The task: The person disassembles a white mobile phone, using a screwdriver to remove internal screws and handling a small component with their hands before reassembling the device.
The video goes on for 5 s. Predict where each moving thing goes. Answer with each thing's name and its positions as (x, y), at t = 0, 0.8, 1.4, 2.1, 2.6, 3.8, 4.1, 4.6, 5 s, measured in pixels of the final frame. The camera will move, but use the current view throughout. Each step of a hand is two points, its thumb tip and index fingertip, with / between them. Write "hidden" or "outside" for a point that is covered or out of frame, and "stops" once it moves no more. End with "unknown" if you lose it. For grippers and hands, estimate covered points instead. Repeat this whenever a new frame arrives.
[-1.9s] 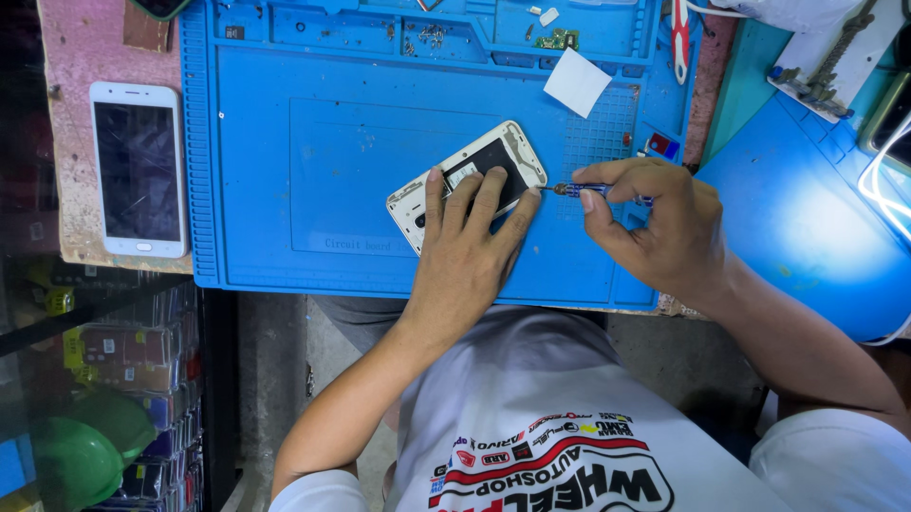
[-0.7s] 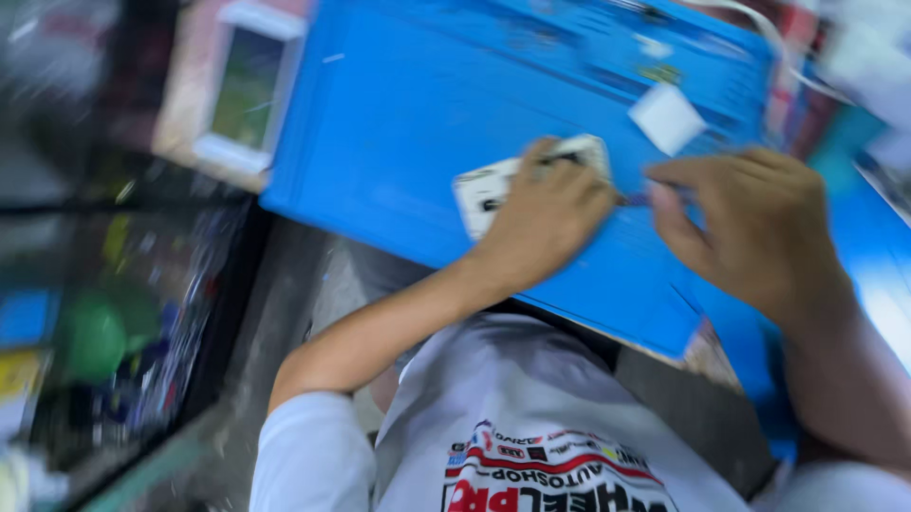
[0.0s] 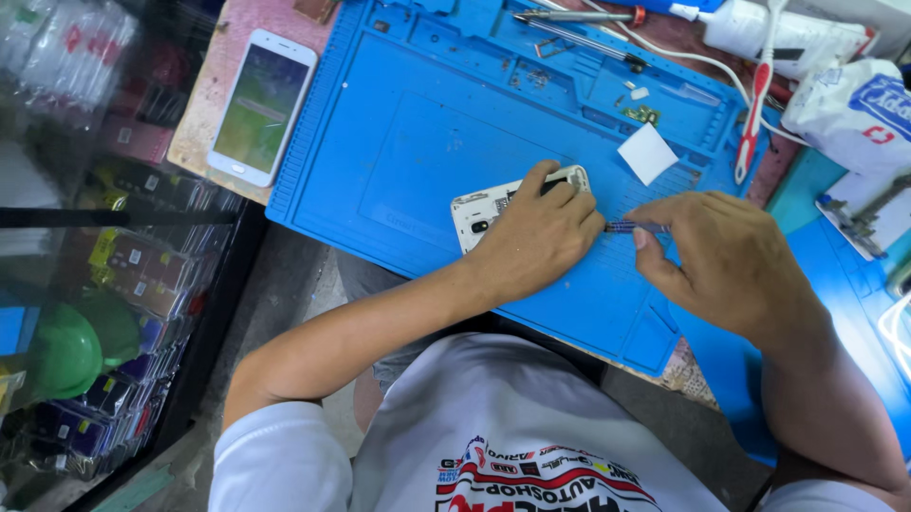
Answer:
white phone with back cover removed: (521, 210) (527, 216) (535, 218) (531, 218) (541, 225) (566, 249) (563, 251) (565, 244) (566, 240)
small blue precision screwdriver: (636, 228) (716, 187) (715, 183) (696, 186) (694, 187) (620, 214) (611, 212) (605, 215) hidden
left hand: (575, 234)/(577, 227) (589, 193)/(592, 179) (604, 151)/(606, 141) (543, 243)/(516, 172) (513, 260)/(566, 199) (528, 292)/(537, 210) (528, 296)/(537, 212) (536, 295)/(547, 211) (552, 272)/(555, 195)
right hand: (636, 240)/(648, 226) (723, 183)/(747, 176) (690, 181)/(732, 162) (684, 177)/(719, 173) (680, 184)/(715, 179) (614, 219)/(644, 211) (616, 226)/(636, 215) (603, 232)/(603, 188) (608, 239)/(603, 203)

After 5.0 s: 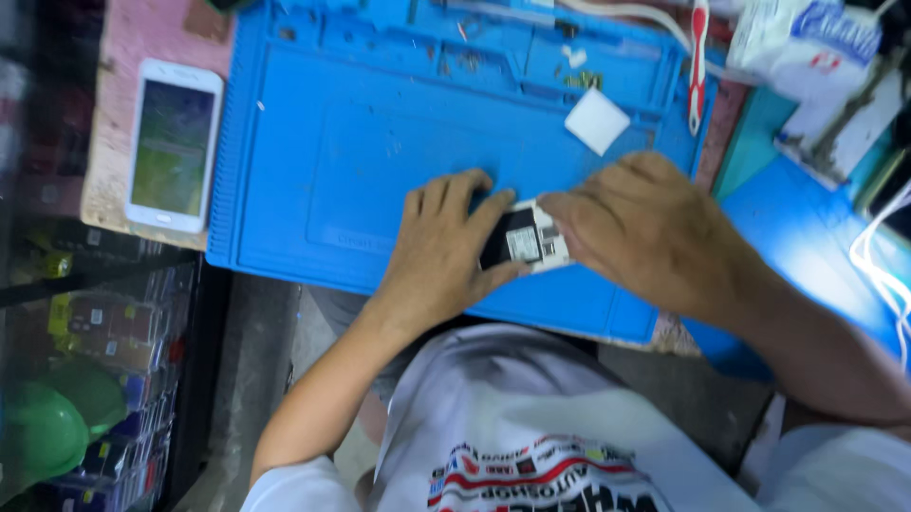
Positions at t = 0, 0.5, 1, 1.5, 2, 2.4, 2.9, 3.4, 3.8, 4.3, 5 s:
small blue precision screwdriver: hidden hidden hidden hidden hidden (551, 188) (546, 198) (550, 194) (548, 199) (575, 169) (611, 129)
left hand: (515, 271)/(503, 192) (510, 241)/(512, 208) (531, 220)/(526, 174) (528, 269)/(500, 191) (515, 270)/(480, 188) (512, 276)/(480, 195) (510, 280)/(479, 198) (511, 282)/(480, 200) (510, 281)/(480, 200) (512, 208)/(515, 182) (521, 202)/(515, 192)
right hand: (563, 234)/(551, 200) (522, 213)/(498, 165) (529, 216)/(518, 151) (551, 201)/(518, 147) (547, 190)/(526, 134) (555, 184)/(559, 150) (544, 210)/(540, 179) (549, 202)/(539, 169) (542, 209)/(536, 172) (552, 221)/(542, 198) (602, 133)/(610, 107)

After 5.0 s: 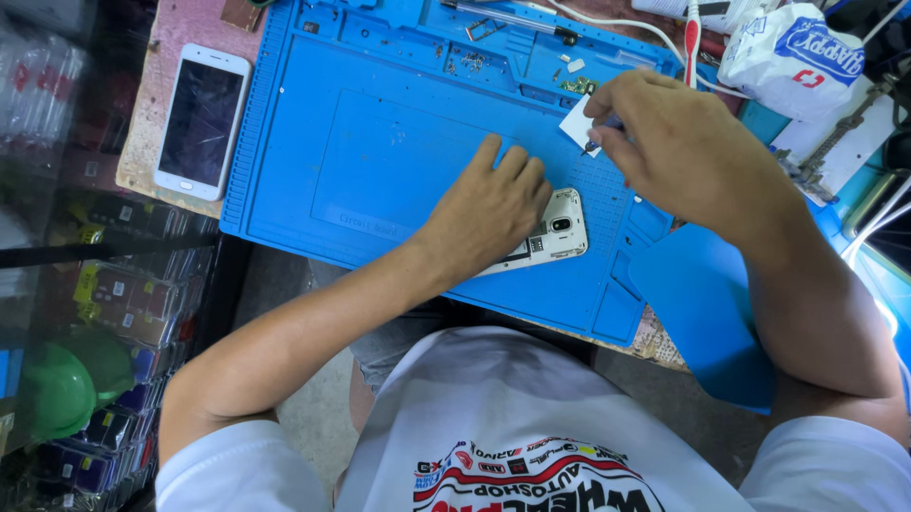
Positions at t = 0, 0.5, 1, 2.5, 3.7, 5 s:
small blue precision screwdriver: (604, 131) (601, 126) (613, 122) (555, 182) (555, 183) hidden
left hand: (522, 203)/(516, 194) (544, 195)/(529, 176) (538, 195)/(536, 189) (512, 270)/(503, 189) (511, 274)/(504, 190) (524, 207)/(531, 200)
right hand: (595, 134)/(603, 110) (597, 125)/(621, 109) (605, 127)/(625, 115) (536, 187)/(557, 170) (541, 191)/(557, 175) (542, 209)/(539, 182)

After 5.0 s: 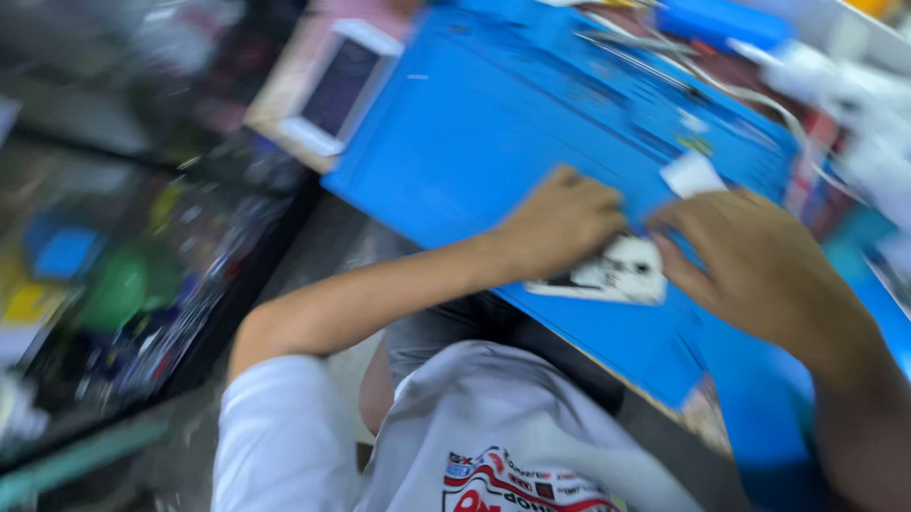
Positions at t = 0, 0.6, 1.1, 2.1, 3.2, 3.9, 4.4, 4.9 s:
white phone with back cover removed: (596, 267) (587, 254) (587, 254) (577, 221) (567, 223) (578, 224) (584, 246) (584, 246)
small blue precision screwdriver: hidden (715, 176) (710, 179) (707, 182) (680, 189) (654, 193) hidden hidden
left hand: (603, 235)/(610, 229) (611, 143)/(604, 134) outside (568, 256)/(600, 198) (559, 259)/(597, 214) (586, 260)/(610, 203) (697, 225)/(714, 211) (683, 248)/(703, 222)
right hand: (637, 239)/(640, 212) (698, 178)/(734, 162) (697, 183)/(730, 162) (682, 197)/(717, 174) (659, 198)/(696, 183) (653, 185)/(650, 162) (550, 173)/(537, 143) unknown

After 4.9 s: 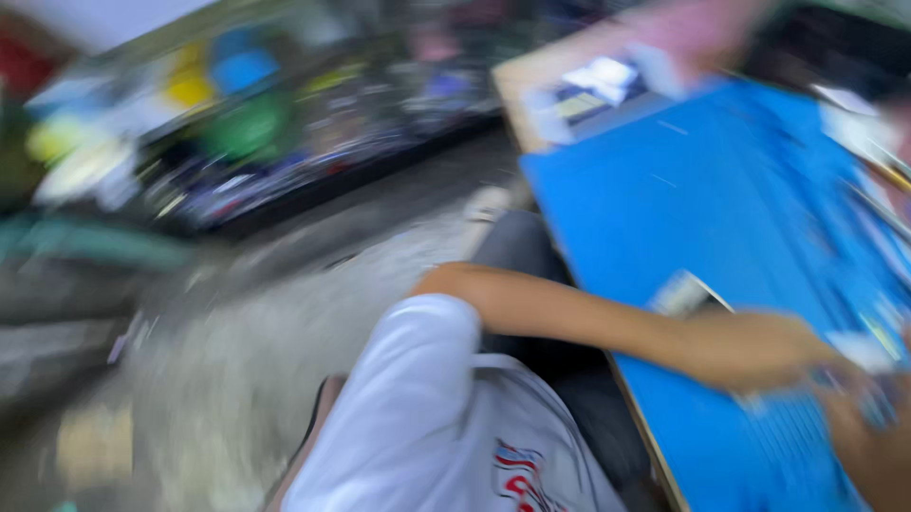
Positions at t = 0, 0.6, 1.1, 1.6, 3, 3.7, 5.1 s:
white phone with back cover removed: (719, 336) (764, 338) (754, 335) (731, 324) (732, 316) (746, 301) (761, 291)
small blue precision screwdriver: hidden outside outside (884, 369) (893, 372) (827, 357) (810, 344)
left hand: (829, 401)/(866, 391) (762, 298)/(820, 282) (754, 272)/(784, 261) (805, 345)/(811, 339) (704, 341)/(769, 278) (713, 331)/(770, 262) (762, 340)/(783, 321)

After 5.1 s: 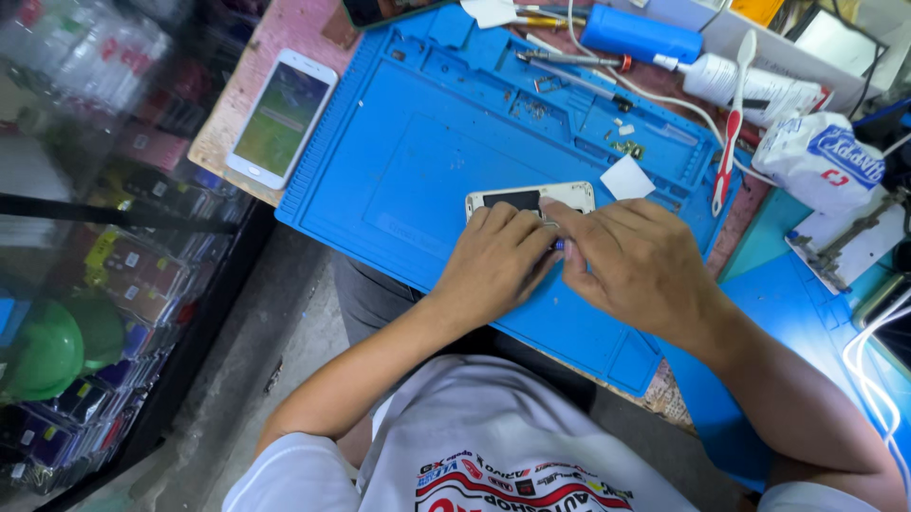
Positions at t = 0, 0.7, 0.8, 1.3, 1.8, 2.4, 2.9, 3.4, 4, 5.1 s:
white phone with back cover removed: (531, 216) (530, 211) (533, 216) (525, 217) (527, 215) (532, 216) (531, 220) (535, 221) (544, 229) (543, 225)
small blue precision screwdriver: (565, 246) (568, 236) (569, 241) (574, 240) (570, 245) (645, 202) (641, 205) (646, 204) (647, 217) (603, 220)
left hand: (553, 256)/(553, 232) (548, 251)/(540, 242) (550, 253)/(541, 241) (546, 253)/(537, 242) (548, 250)/(538, 238) (540, 240)/(531, 227) (547, 250)/(536, 242) (554, 246)/(540, 228) (531, 131)/(537, 86) (532, 264)/(553, 233)
right hand: (568, 242)/(551, 199) (574, 243)/(556, 210) (571, 243)/(556, 208) (576, 246)/(562, 203) (586, 260)/(570, 244) (642, 199)/(651, 182) (635, 202)/(647, 180) (644, 202)/(664, 182) (636, 217)/(659, 197) (592, 230)/(610, 213)

